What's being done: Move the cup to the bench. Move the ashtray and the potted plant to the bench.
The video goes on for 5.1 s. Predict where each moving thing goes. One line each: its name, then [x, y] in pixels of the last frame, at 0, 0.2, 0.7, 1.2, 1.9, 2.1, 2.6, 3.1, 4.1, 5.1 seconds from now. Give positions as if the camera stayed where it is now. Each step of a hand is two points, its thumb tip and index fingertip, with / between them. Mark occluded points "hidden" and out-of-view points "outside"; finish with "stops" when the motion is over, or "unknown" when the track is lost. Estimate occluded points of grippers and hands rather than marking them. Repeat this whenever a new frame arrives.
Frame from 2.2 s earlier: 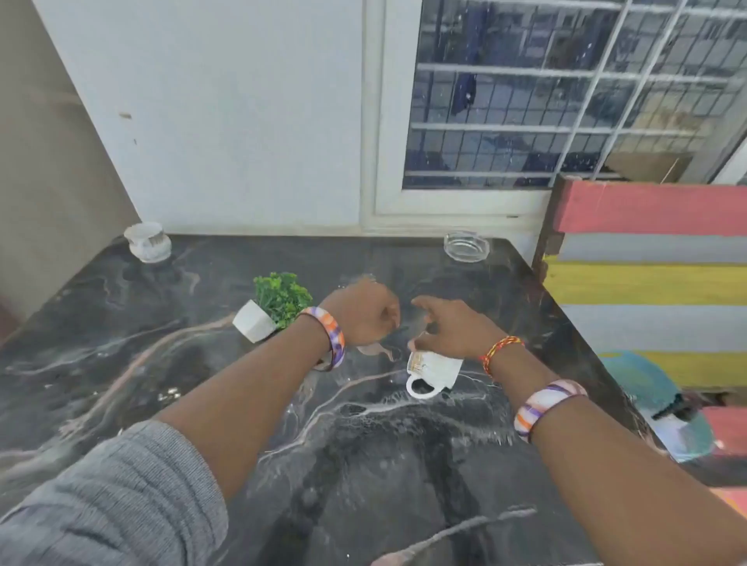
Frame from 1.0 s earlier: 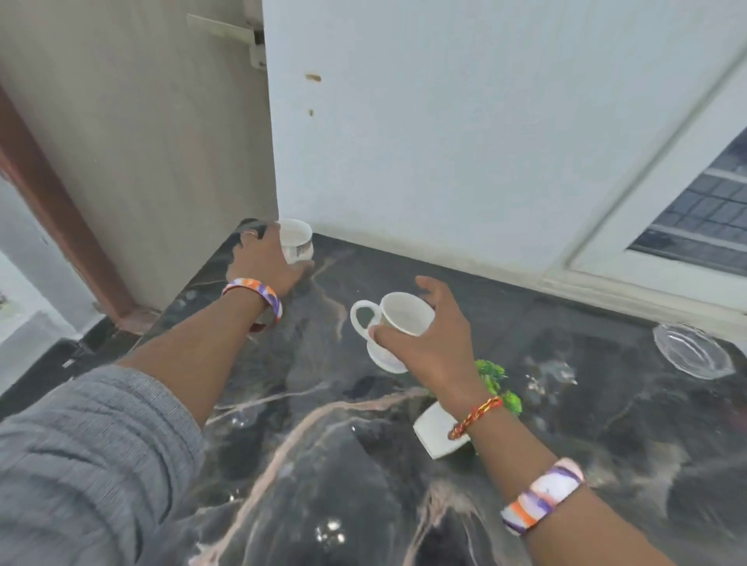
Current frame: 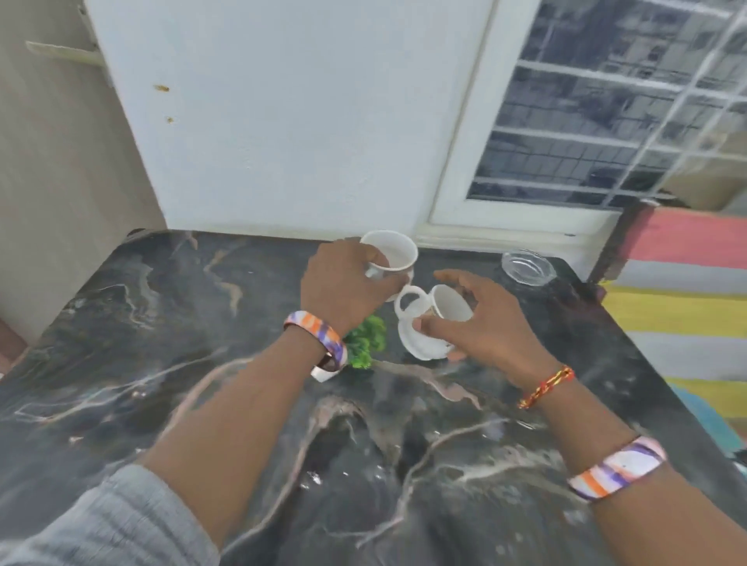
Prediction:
white ceramic cup: [434, 321] [604, 400] outside outside outside outside outside stops
white ceramic cup: [389, 259] [556, 321] outside outside outside outside outside stops
clear glass ashtray: [528, 268] [528, 268] [528, 268] [528, 268] [528, 268] [528, 268] [528, 268] [528, 268] [529, 265] [479, 312]
left hand: [417, 268]/[390, 268] [590, 337]/[551, 296] outside outside outside outside outside outside [538, 286]/[515, 256] [328, 358]/[316, 330]
right hand: [415, 320]/[431, 271] [582, 414]/[578, 367] outside outside outside outside outside outside [548, 281]/[534, 273] [508, 330]/[491, 322]

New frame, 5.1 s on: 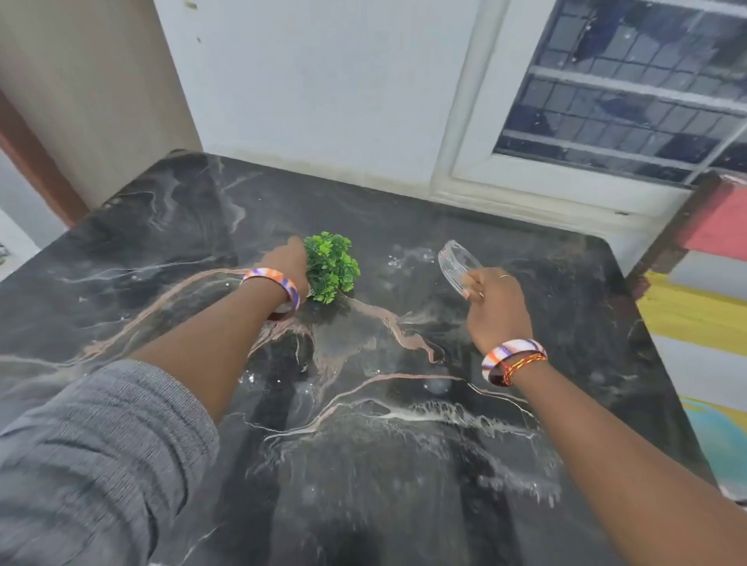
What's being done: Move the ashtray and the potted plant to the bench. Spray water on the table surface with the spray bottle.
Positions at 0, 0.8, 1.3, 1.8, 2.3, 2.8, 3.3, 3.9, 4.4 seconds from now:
clear glass ashtray: [461, 270] outside outside outside outside outside stops
small green plant in white pot: [322, 268] [736, 384] outside outside outside outside stops
white spray bottle with black trigger: [745, 511] [745, 511] [745, 511] [745, 511] [745, 511] [745, 511] [745, 511] [736, 505] outside
left hand: [295, 282]/[291, 255] outside/[680, 373] outside outside outside outside [742, 514]/[721, 489] [715, 444]/[712, 429] outside
right hand: [481, 290]/[467, 281] outside outside outside outside outside outside [735, 498]/[730, 470] outside

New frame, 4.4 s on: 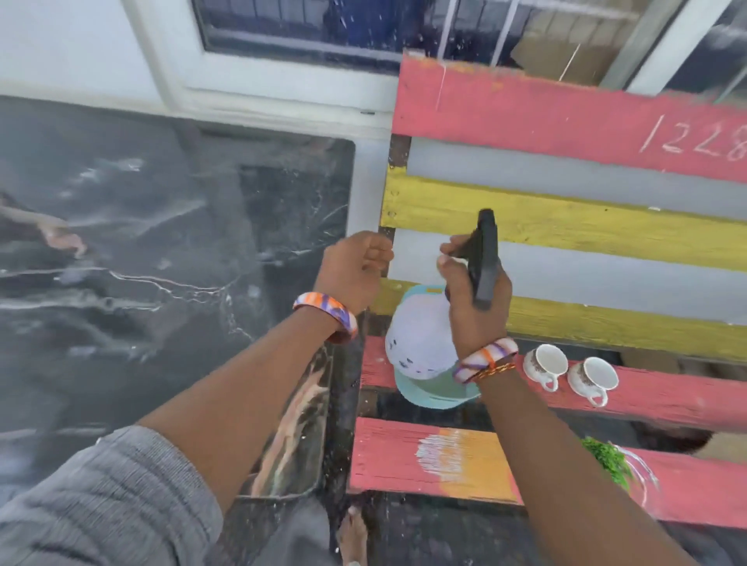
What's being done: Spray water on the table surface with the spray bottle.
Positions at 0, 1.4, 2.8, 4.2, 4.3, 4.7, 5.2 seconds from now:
white spray bottle with black trigger: [434, 317] [155, 229] outside outside outside [64, 518] [431, 352]
left hand: [357, 268]/[384, 250] outside outside outside outside [63, 301]/[111, 311] [373, 285]/[391, 301]
right hand: [442, 253]/[448, 243] [92, 135]/[84, 151] outside outside outside [93, 292]/[100, 347] [452, 274]/[467, 286]

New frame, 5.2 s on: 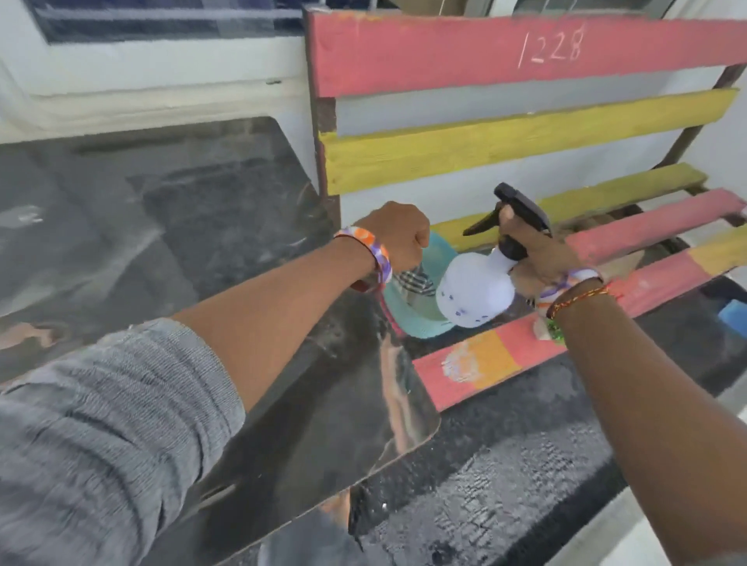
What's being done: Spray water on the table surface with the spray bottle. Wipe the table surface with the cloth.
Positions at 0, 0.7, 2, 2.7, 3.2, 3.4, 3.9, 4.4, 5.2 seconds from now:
white spray bottle with black trigger: [483, 274] [461, 279] [447, 296] stops
checkered cloth: [414, 280] [417, 283] [422, 181] [263, 158] [218, 102] [246, 116] [214, 180] [161, 183] [220, 169]
left hand: [405, 242]/[422, 250] [414, 269]/[417, 266] [405, 142]/[407, 144] [217, 42]/[214, 82] [143, 7]/outside outside [51, 49]/[3, 57] [111, 85]/[68, 104] [152, 131]/[151, 133]
right hand: [496, 203]/[478, 214] [451, 270]/[448, 264] [445, 191]/[437, 184] [247, 62]/[258, 97] outside/[277, 1] outside/[321, 26] [229, 90]/[279, 13] [227, 44]/[262, 93] [267, 113]/[265, 117]

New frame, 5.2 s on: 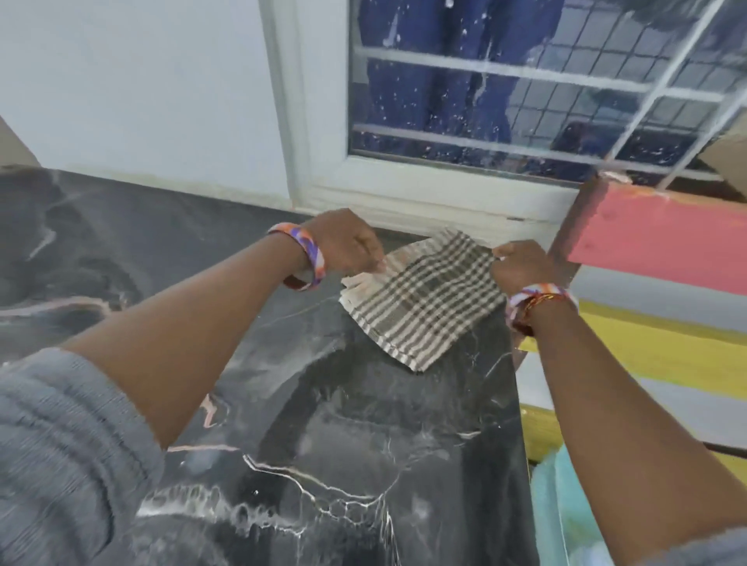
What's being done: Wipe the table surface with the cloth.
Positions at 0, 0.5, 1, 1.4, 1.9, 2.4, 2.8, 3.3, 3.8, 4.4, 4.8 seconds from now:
checkered cloth: [423, 298] [354, 286] [429, 290] [450, 320] [202, 322] [296, 392] outside outside outside outside outside
left hand: [384, 268]/[382, 263] [246, 266]/[258, 269] [285, 266]/[304, 265] [253, 255]/[272, 257] [154, 228]/[168, 213] [194, 291]/[211, 276] [253, 397]/[270, 365] [147, 466]/[180, 424] [65, 541]/[113, 492] outside/[12, 475] outside
right hand: [499, 265]/[493, 264] [317, 245]/[336, 234] [410, 249]/[428, 234] [438, 280]/[466, 266] [148, 302]/[162, 275] [275, 343]/[309, 311] [508, 541]/[555, 542] [292, 559]/[345, 503] outside outside outside

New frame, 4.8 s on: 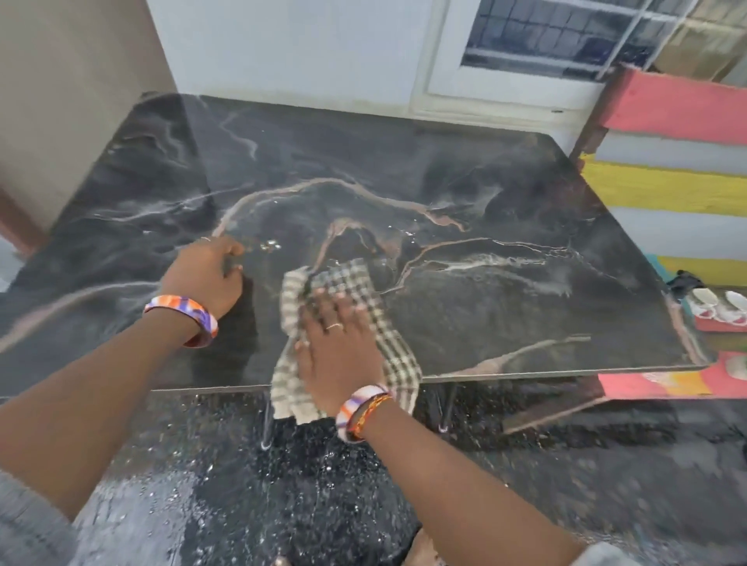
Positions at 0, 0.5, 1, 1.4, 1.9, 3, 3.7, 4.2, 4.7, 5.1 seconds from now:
checkered cloth: [342, 341] [494, 324] [412, 247] [389, 294] [439, 319] [307, 361] [54, 381] [276, 313] [209, 216] [74, 299]
left hand: [233, 267]/[238, 249] [289, 222]/[292, 213] [271, 192]/[273, 195] [295, 175]/[289, 190] [185, 206]/[185, 218] [6, 278]/[26, 289] [2, 277]/[20, 296] [18, 243]/[42, 255] [58, 238]/[58, 271] outside
right hand: [299, 339]/[304, 299] [481, 287]/[505, 270] [381, 212]/[388, 196] [353, 272]/[343, 249] [398, 284]/[419, 259] [267, 377]/[313, 353] [58, 412]/[59, 376] [255, 257]/[308, 246] [177, 177]/[201, 158] outside/[32, 296]

